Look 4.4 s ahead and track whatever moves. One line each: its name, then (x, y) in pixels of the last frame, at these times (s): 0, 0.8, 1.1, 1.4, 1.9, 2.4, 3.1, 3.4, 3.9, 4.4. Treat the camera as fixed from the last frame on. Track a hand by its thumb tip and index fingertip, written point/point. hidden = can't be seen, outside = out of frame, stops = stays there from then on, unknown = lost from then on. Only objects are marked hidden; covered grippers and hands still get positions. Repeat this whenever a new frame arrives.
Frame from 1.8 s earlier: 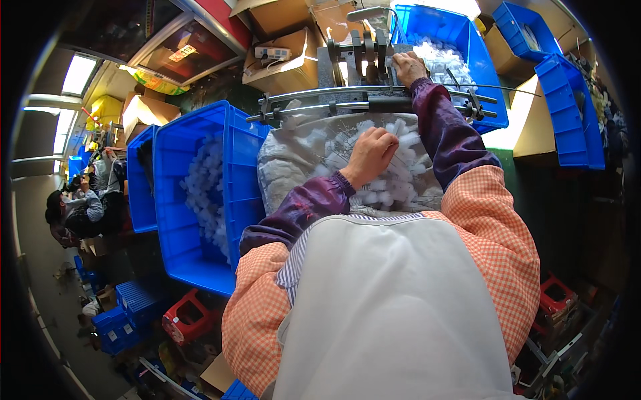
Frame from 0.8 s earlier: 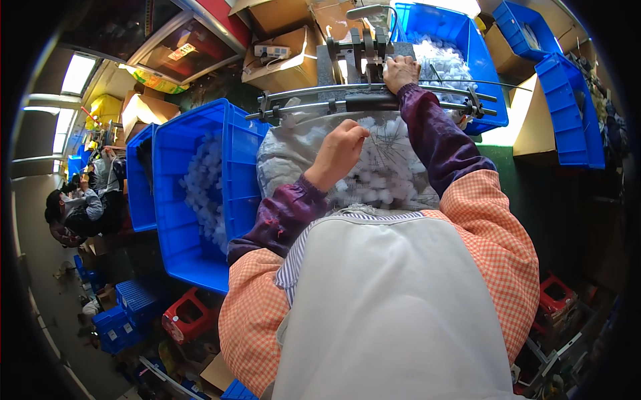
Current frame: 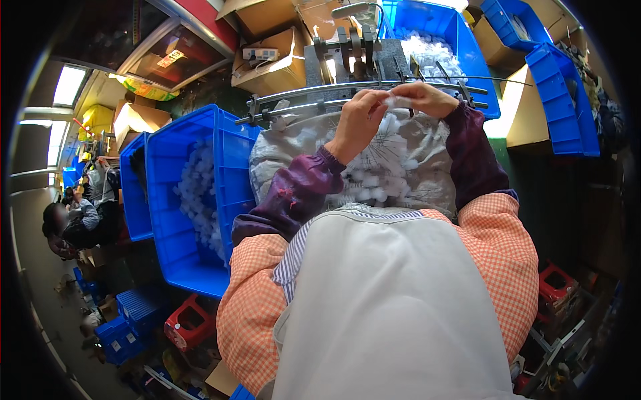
small white wire-stem brush: (392, 101) (383, 58) (391, 62) (376, 61) (391, 61) (450, 65) hidden hidden hidden hidden
small white wire-stem brush: hidden hidden hidden hidden (393, 121) (398, 112) (380, 58) (379, 58) (381, 61) (387, 62)
left hand: (387, 110)/(387, 98) (397, 157)/(405, 148) (397, 150)/(407, 136) (394, 151)/(403, 144) (384, 126)/(390, 122) (385, 111)/(387, 105) (385, 159)/(393, 153) (388, 156)/(395, 150) (384, 150)/(398, 142) (376, 131)/(380, 128)
right hand: (396, 96)/(387, 92) (384, 58)/(383, 54) (392, 65)/(397, 58) (375, 65)/(380, 60) (391, 65)/(395, 59) (417, 75)/(409, 68) (383, 58)/(383, 55) (384, 57)/(381, 53) (381, 66)/(386, 59) (389, 65)/(391, 59)

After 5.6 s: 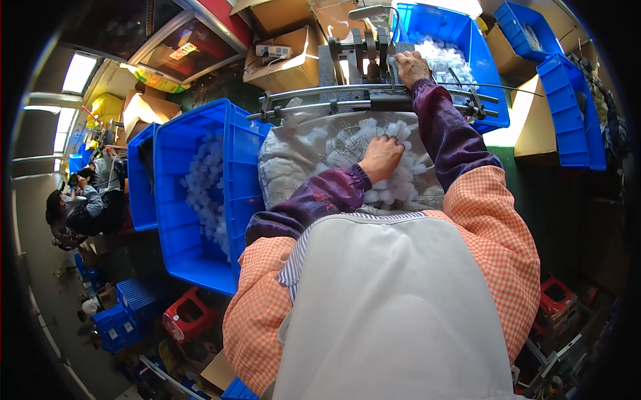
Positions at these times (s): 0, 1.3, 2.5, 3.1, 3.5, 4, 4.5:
small white wire-stem brush: (393, 61) (404, 65) (442, 57) hidden hidden hidden hidden
small white wire-stem brush: hidden hidden (404, 125) (399, 63) (393, 62) (405, 66) (381, 64)
left hand: (396, 158)/(398, 149) (399, 149)/(404, 143) (397, 125)/(397, 119) (403, 148)/(407, 130) (405, 142)/(410, 122) (402, 133)/(409, 124) (405, 138)/(408, 131)
right hand: (397, 62)/(398, 59) (405, 67)/(408, 60) (442, 64)/(444, 53) (403, 63)/(401, 60) (395, 62)/(396, 58) (404, 69)/(410, 63) (382, 69)/(386, 62)

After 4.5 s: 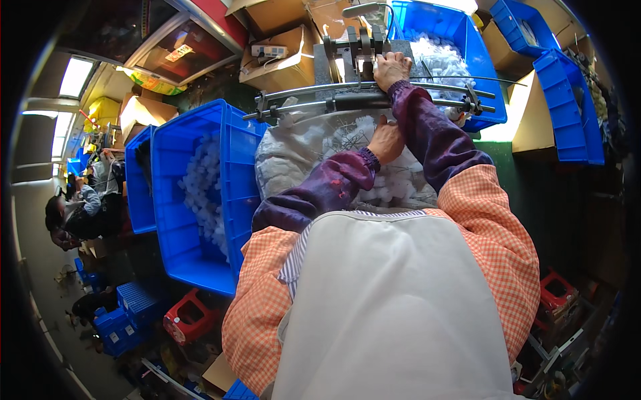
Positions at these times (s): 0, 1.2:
left hand: (402, 136)/(405, 129) (364, 125)/(356, 116)
right hand: (378, 67)/(381, 60) (401, 66)/(400, 59)

